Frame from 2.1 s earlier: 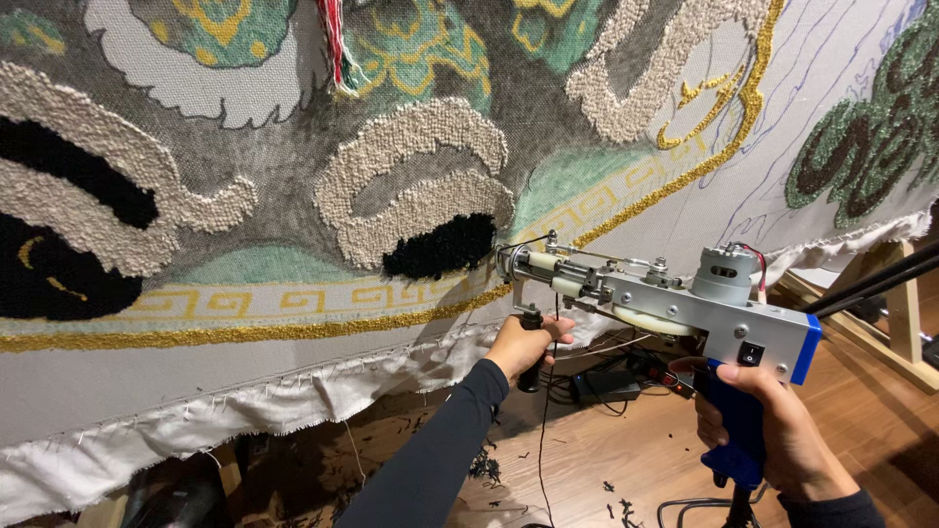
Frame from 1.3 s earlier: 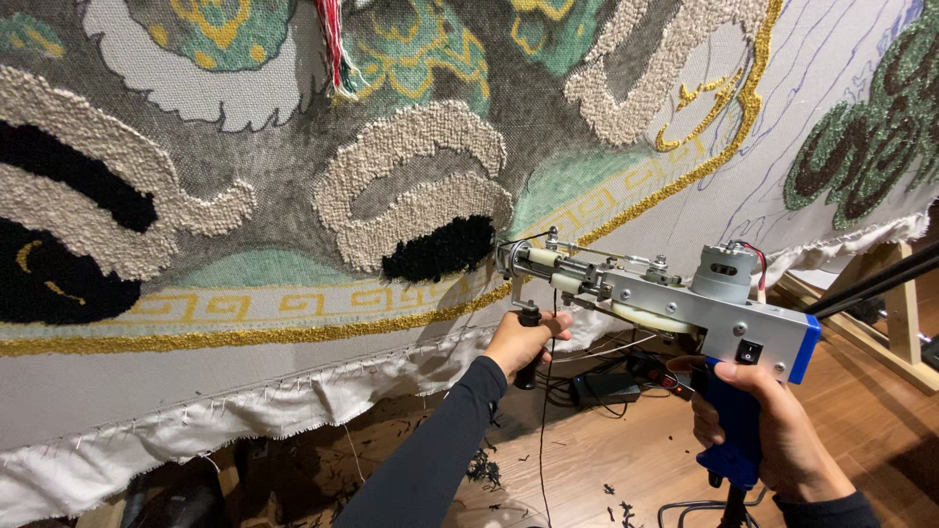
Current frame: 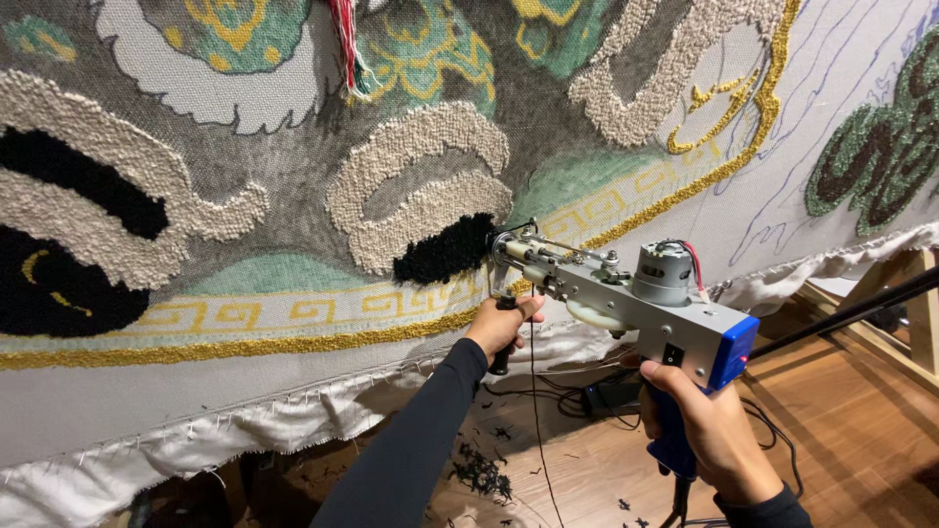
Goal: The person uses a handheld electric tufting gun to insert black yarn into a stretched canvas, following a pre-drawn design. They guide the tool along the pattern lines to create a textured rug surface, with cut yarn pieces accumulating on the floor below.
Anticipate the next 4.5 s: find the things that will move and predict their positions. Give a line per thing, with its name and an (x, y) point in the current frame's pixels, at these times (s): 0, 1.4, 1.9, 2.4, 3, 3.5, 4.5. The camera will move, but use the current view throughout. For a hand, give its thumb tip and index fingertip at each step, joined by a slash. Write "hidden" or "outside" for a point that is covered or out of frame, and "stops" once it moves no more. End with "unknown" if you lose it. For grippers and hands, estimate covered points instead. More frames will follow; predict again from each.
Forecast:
silver and blue tufting gun: (646, 315) (636, 309) (637, 307) (655, 302) (735, 314) (725, 340) (683, 336)
left hand: (539, 299)/(537, 304) (530, 285)/(524, 304) (530, 283)/(527, 296) (548, 289)/(543, 280) (593, 306)/(593, 313) (590, 333)/(589, 340) (545, 358)/(556, 360)
right hand: (650, 366)/(651, 379) (637, 361)/(621, 377) (638, 359)/(621, 376) (668, 357)/(664, 384) (784, 381)/(738, 386) (777, 407)/(716, 399) (722, 387)/(670, 395)

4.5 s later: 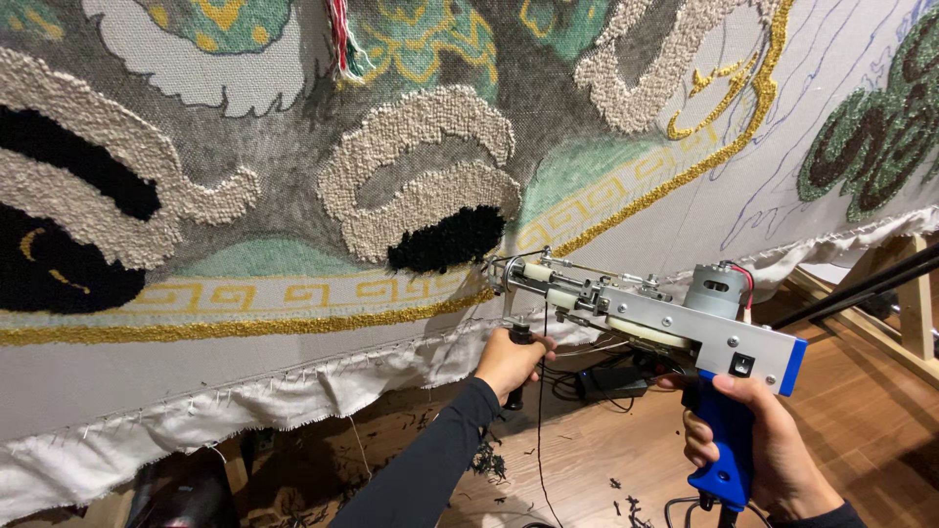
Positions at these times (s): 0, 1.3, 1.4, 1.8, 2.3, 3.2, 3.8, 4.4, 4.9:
silver and blue tufting gun: (682, 326) (630, 317) (626, 316) (628, 317) (624, 325) (610, 331) stops
left hand: (542, 345)/(554, 347) (514, 320)/(509, 329) (513, 323)/(511, 329) (510, 332)/(507, 338) (502, 325)/(484, 337) (459, 308)/(446, 298) (461, 306)/(451, 298) stops
right hand: (721, 377)/(667, 385) (644, 367)/(597, 380) (640, 366)/(594, 380) (641, 365)/(593, 380) (628, 372)/(588, 387) (603, 376)/(568, 395) stops

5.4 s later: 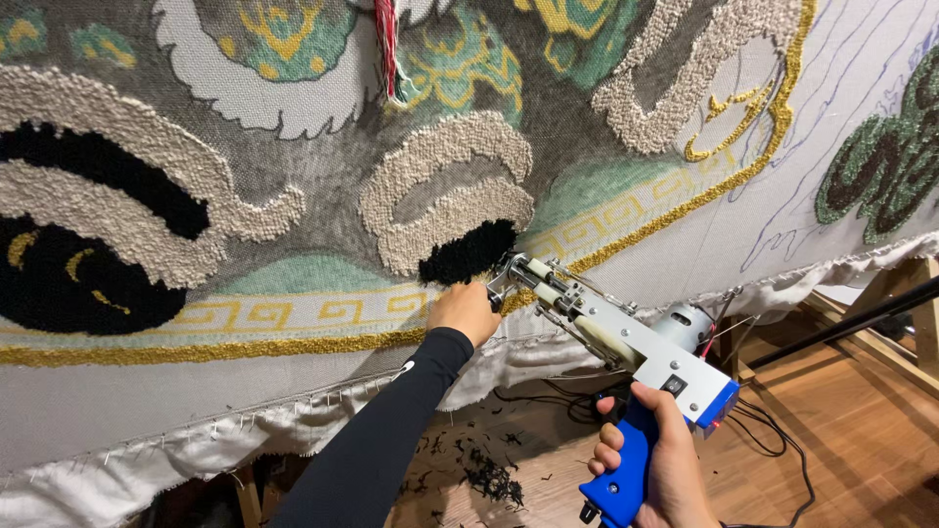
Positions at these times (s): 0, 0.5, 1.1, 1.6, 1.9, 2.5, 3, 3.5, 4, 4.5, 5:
silver and blue tufting gun: (640, 343) (636, 347) (633, 349) (631, 351) (630, 352) (631, 353) (629, 352) (627, 352) (629, 354) (640, 350) (752, 323)
left hand: (495, 317)/(479, 310) (495, 320)/(483, 315) (506, 317)/(486, 319) (500, 315)/(486, 313) (499, 315)/(485, 311) (501, 314)/(485, 310) (504, 310)/(490, 311) (503, 311)/(488, 309) (505, 307)/(488, 307) (520, 303)/(507, 311) (609, 318)/(621, 317)
right hand: (640, 388)/(607, 406) (629, 393)/(605, 415) (620, 397)/(606, 416) (619, 400)/(599, 415) (618, 400)/(599, 419) (617, 402)/(600, 418) (614, 403)/(600, 413) (610, 400)/(601, 414) (613, 404)/(602, 413) (631, 403)/(635, 414) (789, 383)/(777, 426)

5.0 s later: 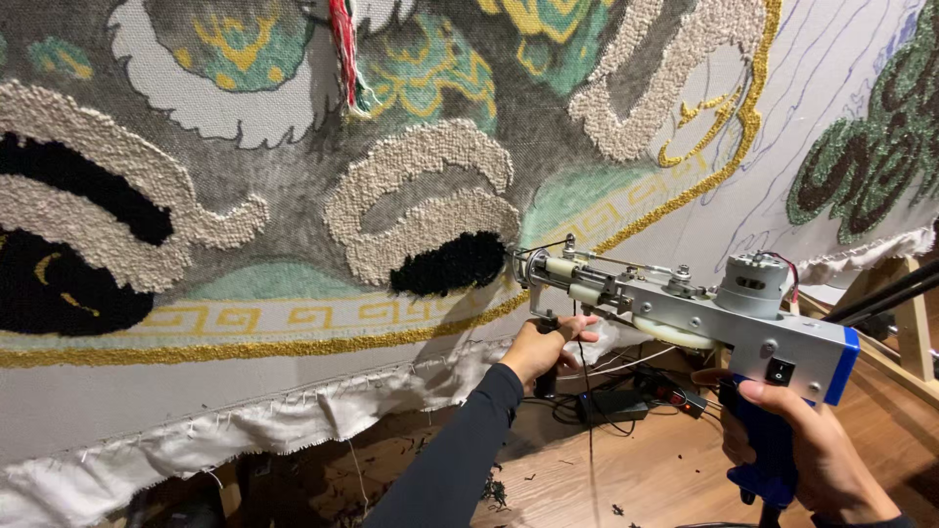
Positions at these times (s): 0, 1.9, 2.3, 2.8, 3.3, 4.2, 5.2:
silver and blue tufting gun: (713, 323) (605, 242) (615, 238) (660, 276) (688, 336) (657, 362) (657, 363)
left hand: (580, 320)/(593, 319) (420, 263)/(438, 266) (432, 263)/(451, 262) (492, 287)/(506, 284) (535, 323)/(538, 336) (533, 357)/(532, 370) (529, 364)/(529, 372)
right hand: (747, 380)/(738, 422) (804, 238)/(789, 244) (779, 144)/(771, 124) (702, 337)/(662, 336) (715, 384)/(668, 400) (664, 413)/(640, 427) (668, 414)/(639, 428)

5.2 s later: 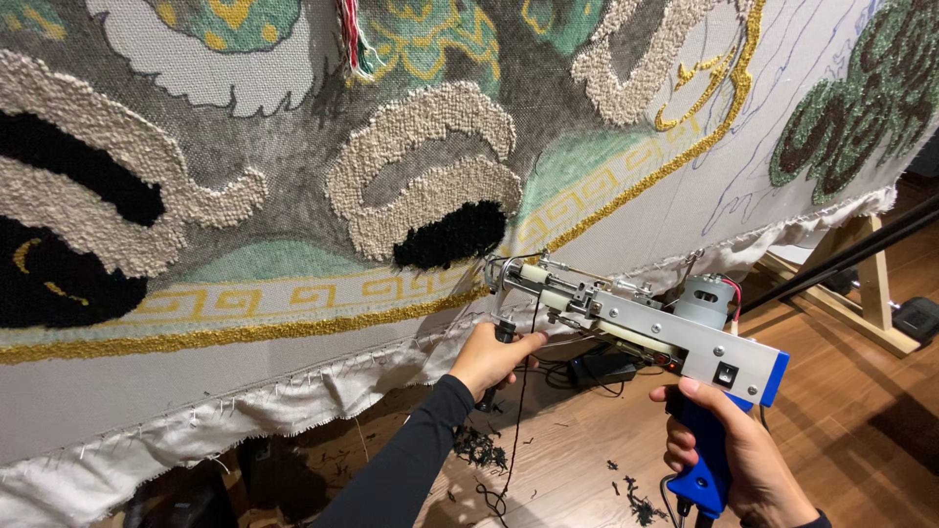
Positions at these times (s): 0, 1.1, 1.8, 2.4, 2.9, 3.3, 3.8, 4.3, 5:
silver and blue tufting gun: (675, 333) (675, 333) (659, 327) (629, 321) (621, 325) stops
left hand: (541, 338)/(539, 346) (542, 338)/(530, 352) (531, 327)/(518, 344) (501, 316)/(497, 326) (486, 328)/(482, 335) (487, 329)/(477, 336) (481, 315)/(471, 335) (478, 313)/(469, 332) (483, 307)/(474, 326)
right hand: (690, 383)/(656, 398) (687, 383)/(656, 401) (670, 376)/(639, 396) (626, 370)/(599, 386) (617, 370)/(589, 386) (613, 377)/(580, 389) stops

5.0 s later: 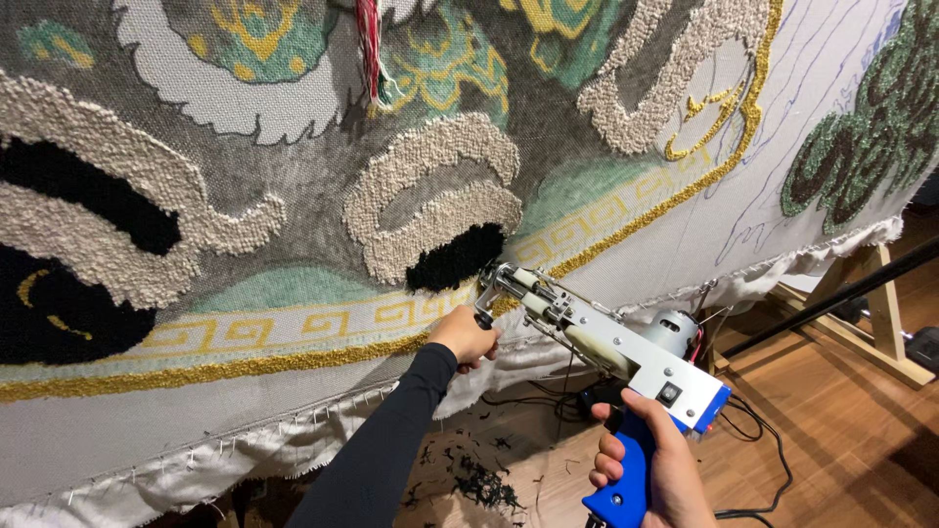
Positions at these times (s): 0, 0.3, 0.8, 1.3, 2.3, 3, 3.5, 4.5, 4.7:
left hand: (498, 328)/(490, 347) (498, 326)/(490, 346) (503, 326)/(493, 346) (504, 325)/(495, 344) (510, 321)/(501, 341) (509, 317)/(504, 336) (509, 314)/(505, 332) (514, 306)/(508, 325) (518, 303)/(511, 323)

